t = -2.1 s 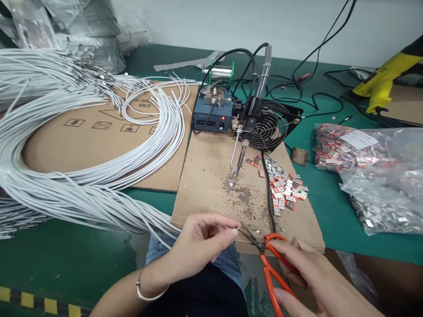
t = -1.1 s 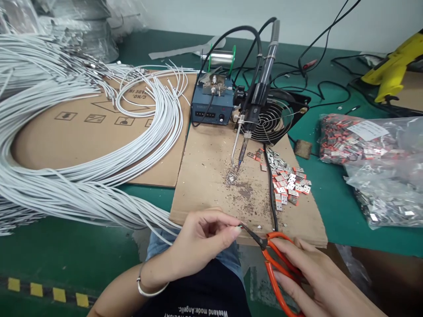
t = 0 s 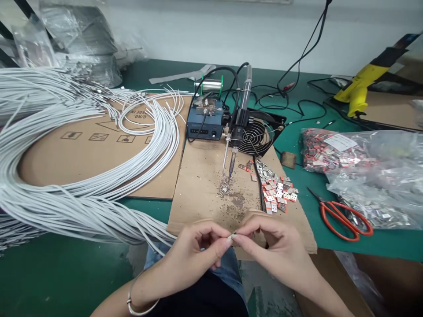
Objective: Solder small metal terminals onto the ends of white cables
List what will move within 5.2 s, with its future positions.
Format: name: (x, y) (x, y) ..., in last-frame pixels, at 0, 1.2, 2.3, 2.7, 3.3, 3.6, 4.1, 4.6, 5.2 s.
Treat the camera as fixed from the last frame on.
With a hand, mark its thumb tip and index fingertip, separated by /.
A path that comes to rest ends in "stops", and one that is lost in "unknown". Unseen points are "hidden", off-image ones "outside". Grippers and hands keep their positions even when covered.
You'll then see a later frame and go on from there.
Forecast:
white cable: (229, 240) (223, 245) (190, 216) (188, 214) (193, 211) (194, 208) (195, 206) stops
small metal USB terminal: hidden hidden hidden (259, 174) (230, 181) stops
left hand: (236, 242)/(233, 250) (231, 242)/(220, 263) (224, 188)/(220, 191) (224, 187)/(221, 192) (226, 188)/(226, 191) (226, 186)/(225, 188) stops
right hand: (234, 234)/(238, 246) (222, 246)/(232, 259) (266, 170)/(268, 174) (259, 176)/(258, 180) (228, 180)/(230, 184) (229, 179)/(230, 184) (229, 180)/(231, 181) (229, 180)/(231, 181) (230, 179)/(232, 185)

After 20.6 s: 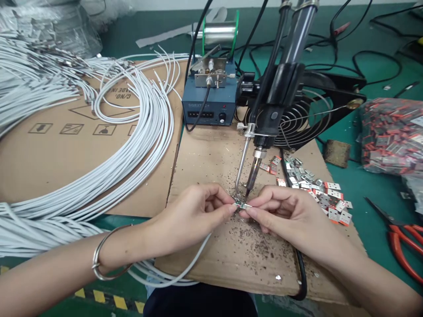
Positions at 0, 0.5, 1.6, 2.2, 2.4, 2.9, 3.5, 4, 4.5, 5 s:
white cable: (199, 253) (197, 251) (167, 307) (165, 306) (164, 306) (164, 303) (169, 303) (171, 305) (173, 303) (192, 262)
small metal USB terminal: (246, 206) (245, 205) (183, 245) (175, 241) (176, 241) (176, 241) (174, 240) (177, 238) (210, 237) (246, 216)
brown cleaning sponge: (337, 153) (337, 153) (352, 182) (268, 205) (285, 211) (263, 220) (267, 219) (271, 213) (377, 164) (348, 159)
left hand: (240, 209)/(235, 215) (242, 211)/(236, 216) (180, 261)/(170, 263) (173, 256)/(164, 258) (174, 258)/(164, 260) (173, 256)/(165, 257) (176, 255)/(165, 257) (179, 254)/(167, 260) (204, 252)/(196, 258) (242, 224)/(238, 228)
right hand: (240, 219)/(248, 216) (239, 219)/(250, 214) (340, 186)/(347, 173) (263, 214)/(266, 209) (276, 215)/(275, 212) (258, 221)/(253, 218) (269, 222)/(260, 218) (266, 217)/(264, 218) (391, 177)/(404, 161) (240, 223)/(245, 220)

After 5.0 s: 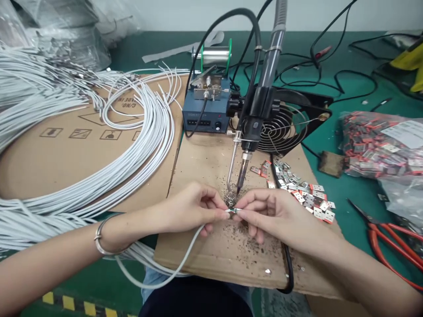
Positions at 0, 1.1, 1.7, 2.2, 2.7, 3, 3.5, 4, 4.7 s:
white cable: (188, 251) (192, 241) (193, 239) (194, 239) (194, 241) (194, 240) (194, 238) (193, 241) (197, 238)
small metal USB terminal: (237, 211) (236, 199) stops
left hand: (233, 218)/(230, 222) (233, 205)/(226, 211) (233, 204)/(226, 212) (233, 205)/(225, 212) (235, 206)/(227, 212) (234, 206)/(227, 212) (233, 208)/(224, 212) (234, 206)/(226, 212) (236, 204)/(227, 210)
right hand: (232, 217)/(237, 216) (235, 198)/(237, 201) (235, 200)/(238, 203) stops

